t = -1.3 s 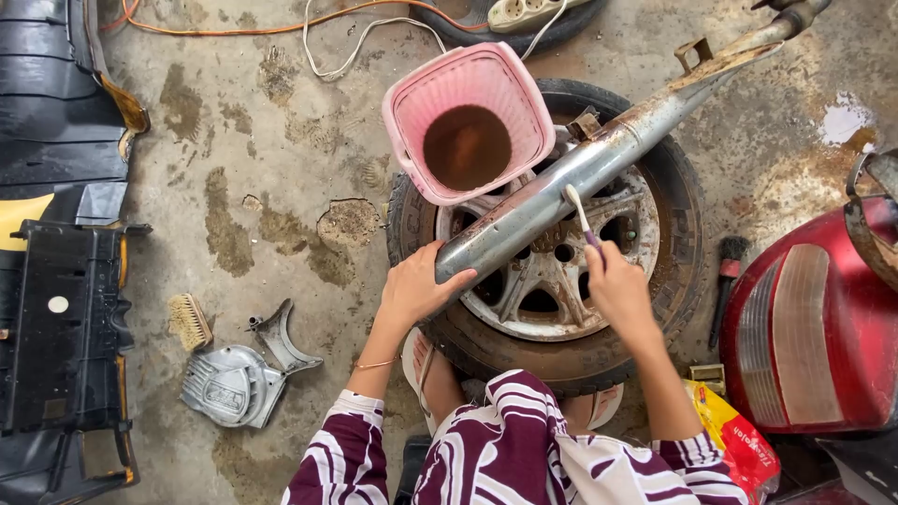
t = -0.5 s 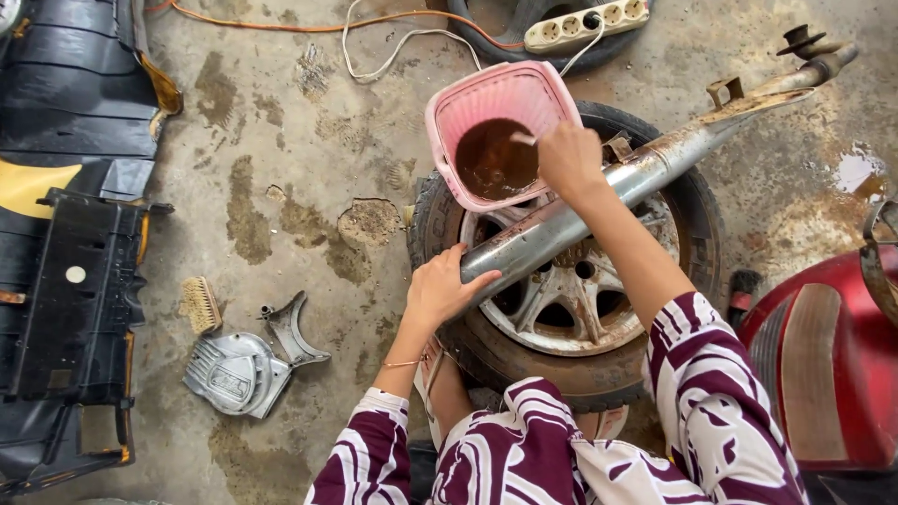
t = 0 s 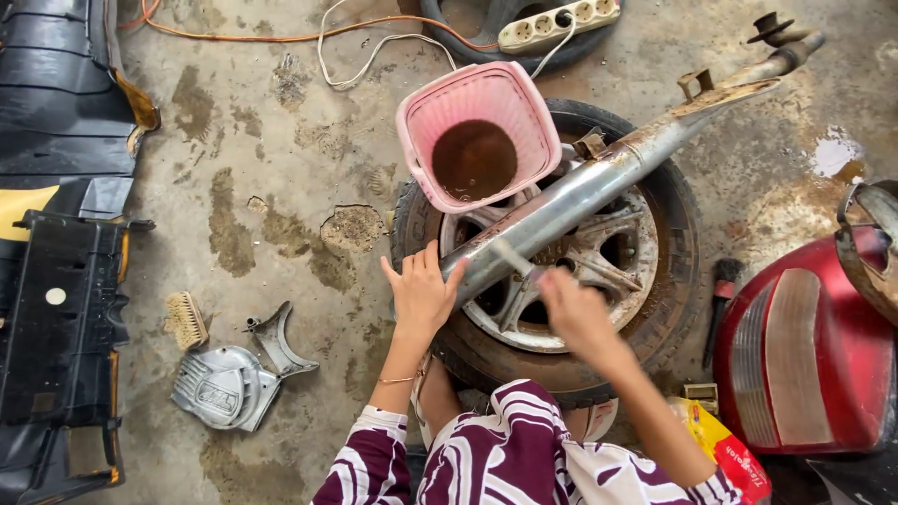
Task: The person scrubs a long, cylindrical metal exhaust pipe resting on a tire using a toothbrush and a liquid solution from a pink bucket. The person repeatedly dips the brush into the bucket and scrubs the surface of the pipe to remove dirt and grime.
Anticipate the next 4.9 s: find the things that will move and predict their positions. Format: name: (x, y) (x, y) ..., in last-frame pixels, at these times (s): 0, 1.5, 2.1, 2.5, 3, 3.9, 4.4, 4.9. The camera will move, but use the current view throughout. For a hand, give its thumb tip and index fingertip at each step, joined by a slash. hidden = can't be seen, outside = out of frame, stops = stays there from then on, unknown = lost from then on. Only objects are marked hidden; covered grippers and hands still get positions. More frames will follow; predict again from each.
white and purple toothbrush: (529, 269) (532, 263) (518, 279) (518, 285) (547, 254) (538, 266) (507, 299) (516, 290)
left hand: (465, 263)/(435, 245) (460, 252)/(437, 252) (462, 253)/(439, 259) (463, 254)/(440, 265) (475, 266)/(442, 265) (487, 281)/(444, 264) (488, 285)/(445, 264) (491, 292)/(446, 266)
right hand: (536, 285)/(539, 283) (533, 280)/(528, 285) (528, 291)/(524, 298) (524, 297)/(523, 306) (551, 269)/(550, 282) (537, 289)/(543, 293) (515, 319)/(522, 314) (530, 305)/(532, 310)

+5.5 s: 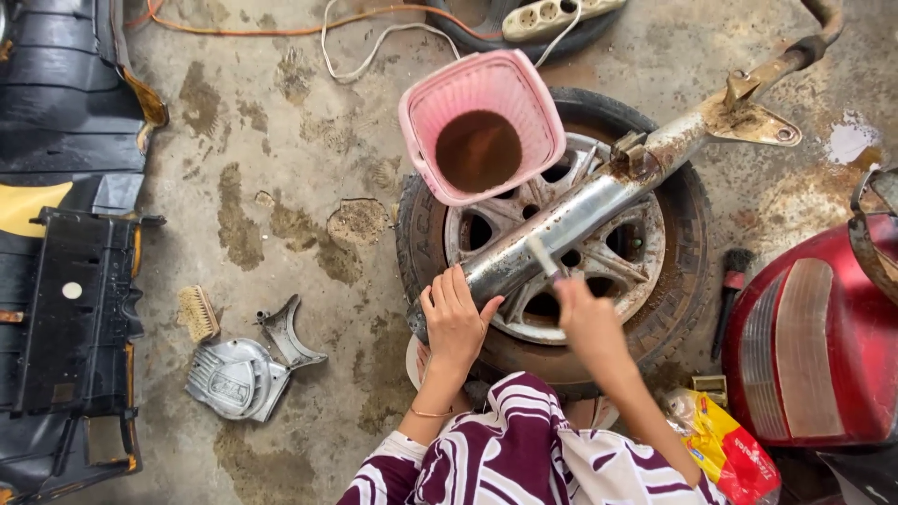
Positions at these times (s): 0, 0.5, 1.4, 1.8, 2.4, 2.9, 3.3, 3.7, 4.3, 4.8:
white and purple toothbrush: (551, 271) (511, 298) (542, 285) (552, 283) (552, 285) (517, 299) (511, 293) (512, 286) (545, 261) (571, 253)
left hand: (506, 294)/(457, 265) (507, 301)/(457, 268) (495, 310)/(468, 276) (497, 316)/(472, 285) (498, 322)/(474, 291) (501, 321)/(474, 293) stops
right hand: (561, 287)/(561, 294) (523, 320)/(534, 315) (554, 304)/(560, 305) (563, 298)/(569, 303) (570, 309)/(565, 297) (525, 314)/(548, 327) (524, 307)/(546, 320) (528, 296)/(543, 301) (552, 277)/(576, 288) (573, 269)/(594, 288)

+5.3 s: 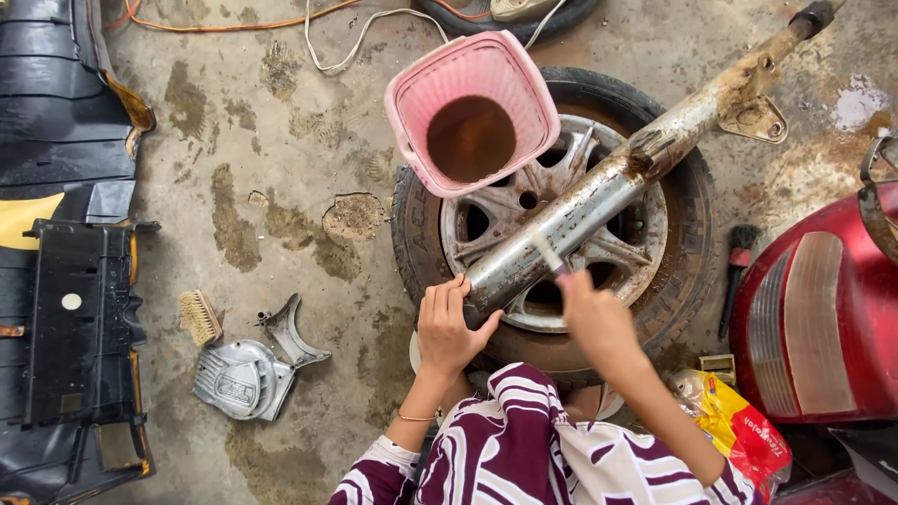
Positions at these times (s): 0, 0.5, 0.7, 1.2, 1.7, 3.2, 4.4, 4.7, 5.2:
white and purple toothbrush: (557, 265) (520, 295) (553, 266) (570, 245) (539, 261) (526, 275) (508, 293) (557, 246) (517, 276)
rusty chrome exhaust pipe: (651, 149) (650, 153) (647, 152) (644, 151) (639, 148) (633, 141) stops
left hand: (499, 307)/(470, 286) (494, 304)/(465, 281) (490, 302)/(463, 279) (484, 297)/(454, 273) (482, 291)/(446, 267) (470, 274)/(445, 261) (472, 275)/(444, 261) (473, 281)/(441, 263) (478, 285)/(441, 262)
right hand: (555, 289)/(576, 296) (541, 319)/(541, 313) (562, 288)/(568, 286) (567, 265)/(576, 271) (547, 290)/(550, 281) (535, 294)/(539, 293) (514, 314)/(528, 311) (562, 265)/(568, 278) (525, 299)/(537, 300)

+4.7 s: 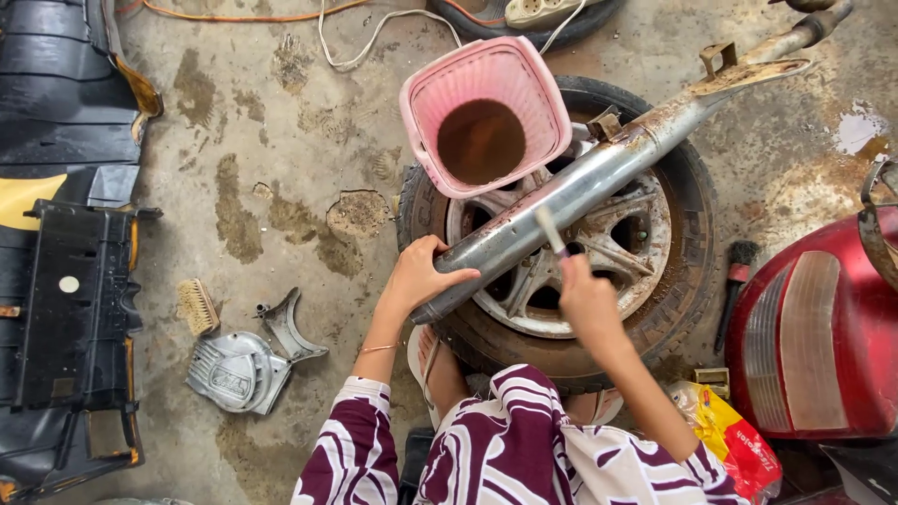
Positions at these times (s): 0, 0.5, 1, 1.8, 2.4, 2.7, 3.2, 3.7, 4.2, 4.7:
white and purple toothbrush: (558, 247) (519, 275) (512, 290) (512, 292) (549, 261) (507, 300) (534, 284) (574, 251) (576, 253) (536, 262)
rusty chrome exhaust pipe: (637, 144) (636, 143) (636, 148) (640, 153) (639, 156) (642, 154) (646, 154) (651, 155) stops
left hand: (476, 276)/(445, 259) (480, 281)/(445, 258) (487, 288)/(447, 259) (490, 300)/(449, 264) (498, 302)/(455, 267) (503, 306)/(458, 269) (505, 306)/(462, 276) (511, 310)/(468, 279) stops
right hand: (563, 266)/(569, 279) (525, 298)/(537, 299) (517, 312)/(529, 308) (521, 318)/(531, 311) (558, 289)/(567, 286) (519, 323)/(528, 316) (545, 300)/(557, 307) (571, 270)/(592, 279) (574, 278)/(593, 289) (536, 283)/(564, 292)

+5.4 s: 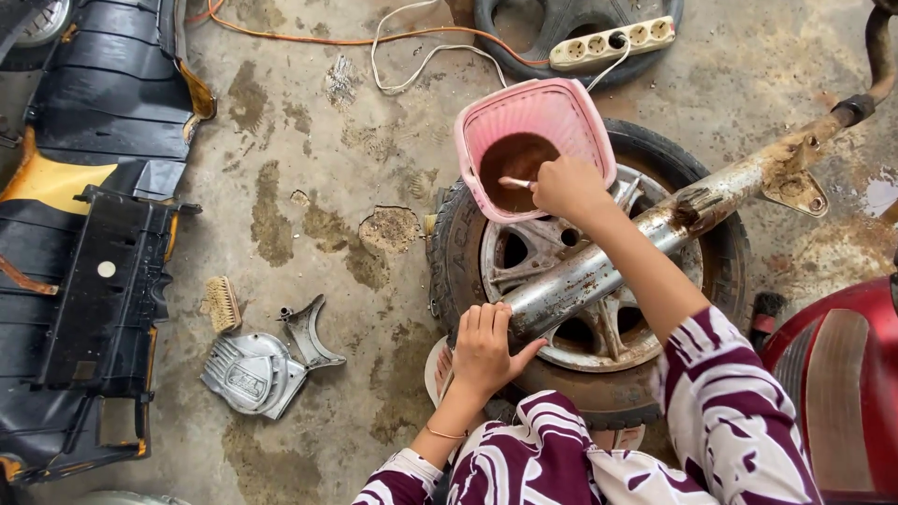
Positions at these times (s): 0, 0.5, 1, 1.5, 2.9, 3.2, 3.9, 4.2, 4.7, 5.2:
white and purple toothbrush: (529, 185) (586, 307) (563, 324) (615, 288) (531, 333) (549, 321) (612, 299) (561, 329) (586, 307) (610, 290)
left hand: (547, 338)/(508, 312) (524, 318)/(506, 315) (526, 319)/(508, 313) (526, 322)/(507, 315) (533, 330)/(494, 296) (530, 329)/(494, 295) (530, 329)/(495, 294) (528, 327)/(495, 293) (522, 315)/(493, 288) (517, 307)/(488, 282)
right hand: (537, 188)/(553, 189) (590, 323)/(595, 316) (570, 343)/(570, 332) (624, 306)/(628, 308) (554, 359)/(542, 342) (570, 338)/(565, 323) (615, 319)/(618, 307) (573, 349)/(572, 332) (587, 324)/(590, 314) (604, 306)/(608, 299)

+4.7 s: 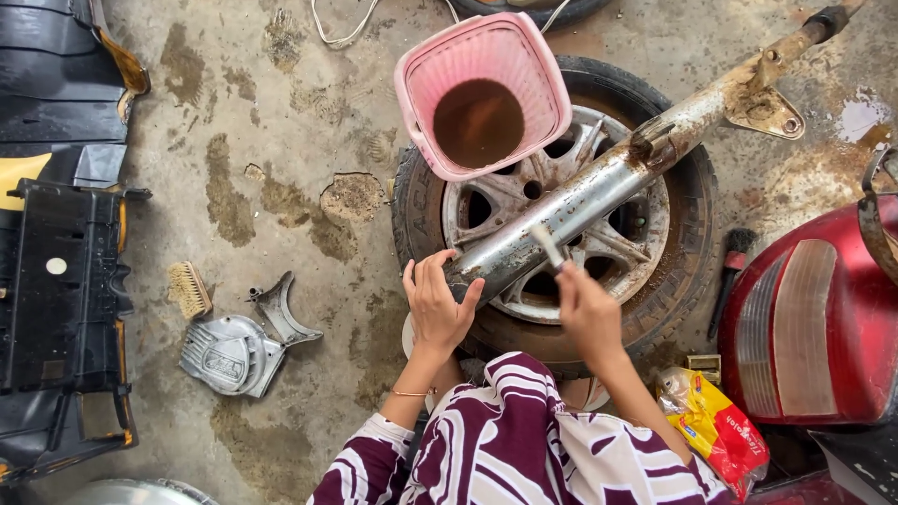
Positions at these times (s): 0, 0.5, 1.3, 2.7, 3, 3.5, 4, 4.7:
white and purple toothbrush: (557, 261) (579, 241) (552, 257) (550, 246) (559, 243) (568, 232) (556, 234) (537, 257)
left hand: (484, 277)/(454, 252) (479, 270)/(449, 247) (472, 261)/(443, 240) (448, 231)/(426, 223) (438, 227)/(420, 221) (436, 220)/(416, 215) (440, 216)/(412, 211) (434, 210)/(410, 207)
right hand: (558, 278)/(561, 268) (573, 259)/(577, 251) (551, 276)/(555, 265) (546, 266)/(547, 256) (555, 261)/(561, 248) (570, 252)/(570, 245) (551, 253)/(553, 244) (536, 273)/(535, 260)

